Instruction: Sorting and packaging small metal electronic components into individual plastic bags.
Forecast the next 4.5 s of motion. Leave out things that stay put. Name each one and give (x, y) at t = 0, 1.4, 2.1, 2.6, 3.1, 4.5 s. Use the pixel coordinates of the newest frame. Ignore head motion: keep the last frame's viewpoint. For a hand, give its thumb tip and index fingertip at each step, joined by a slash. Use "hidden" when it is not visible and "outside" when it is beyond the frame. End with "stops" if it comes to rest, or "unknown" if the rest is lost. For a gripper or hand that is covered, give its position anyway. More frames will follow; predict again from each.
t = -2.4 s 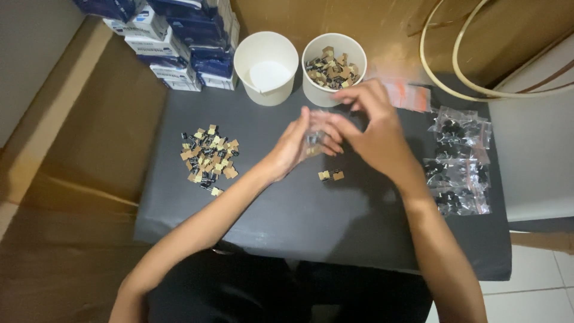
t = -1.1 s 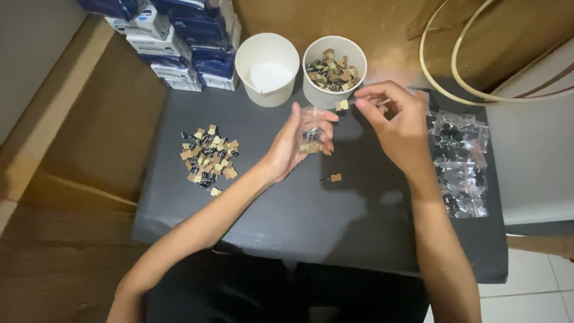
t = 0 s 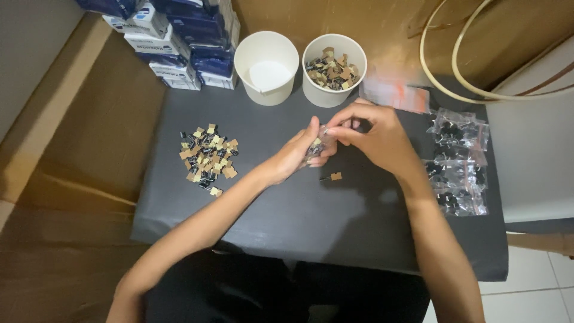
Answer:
small clear zip bag of components: (317, 146) (321, 137) (317, 142) (333, 123) stops
left hand: (313, 115)/(346, 140) (319, 118)/(345, 128) (318, 117)/(339, 133) (327, 132)/(341, 117) (328, 132)/(344, 116) (326, 123)/(341, 117)
right hand: (330, 133)/(330, 129) (332, 123)/(334, 118) (323, 130)/(331, 123) (343, 106)/(351, 102) (341, 110)/(355, 98) (345, 105)/(345, 104)

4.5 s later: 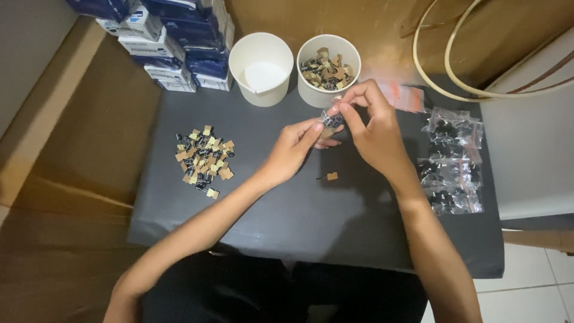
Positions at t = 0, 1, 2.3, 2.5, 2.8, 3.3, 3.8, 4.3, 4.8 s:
small clear zip bag of components: (330, 121) (294, 119) (299, 125) (306, 128) (308, 128) (309, 133) (314, 138) stops
black clip component with brown tab: (331, 176) (331, 176) (332, 121) (335, 120) (340, 117) (342, 107) (335, 114) (321, 123) hidden
left hand: (321, 123)/(337, 116) (275, 98)/(316, 105) (284, 106)/(323, 109) (295, 116)/(329, 115) (296, 114)/(331, 117) (295, 105)/(335, 125) (307, 112)/(340, 136) (306, 114)/(338, 137) (307, 110)/(339, 129)
right hand: (340, 104)/(341, 103) (330, 163)/(336, 148) (334, 128)/(338, 122) (334, 129)/(331, 111) (340, 121)/(332, 109) (344, 98)/(352, 91) (333, 106)/(341, 99) (324, 113)/(334, 108) (319, 118)/(322, 115)

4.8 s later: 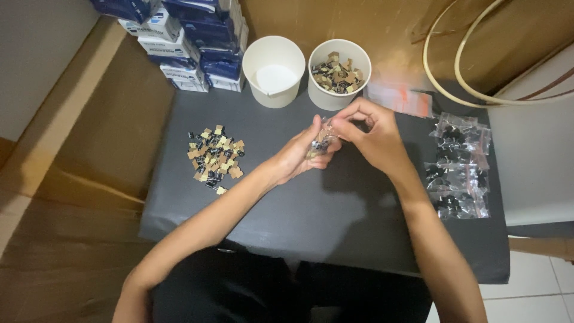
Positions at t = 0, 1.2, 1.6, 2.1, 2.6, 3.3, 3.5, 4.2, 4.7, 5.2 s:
small clear zip bag of components: (321, 141) (326, 147) (322, 144) (335, 117) (334, 117) (331, 116) (337, 116) (336, 116) (333, 120) (334, 130)
left hand: (318, 113)/(349, 132) (328, 124)/(344, 132) (325, 114)/(341, 114) (328, 124)/(339, 115) (323, 120)/(331, 108) (329, 123)/(329, 112) (332, 124)/(330, 111) (331, 125)/(324, 121) (325, 118)/(319, 124) (334, 126)/(331, 125)
right hand: (330, 121)/(332, 118) (332, 132)/(331, 125) (331, 130)/(333, 126) (345, 107)/(354, 108) (347, 107)/(354, 106) (326, 128)/(355, 84) (331, 123)/(343, 112) (341, 125)/(345, 111) (337, 114)/(334, 105) (334, 126)/(336, 117)

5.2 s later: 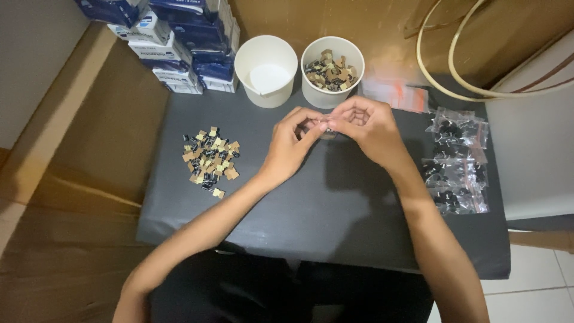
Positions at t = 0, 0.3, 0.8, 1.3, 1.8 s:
left hand: (327, 124)/(325, 123) (324, 123)/(321, 121) (322, 117)/(319, 112) (319, 115)/(321, 112) (315, 113)/(317, 115)
right hand: (327, 124)/(330, 115) (328, 122)/(334, 105) (333, 107)/(331, 109) (322, 116)/(329, 108) (328, 110)/(329, 110)

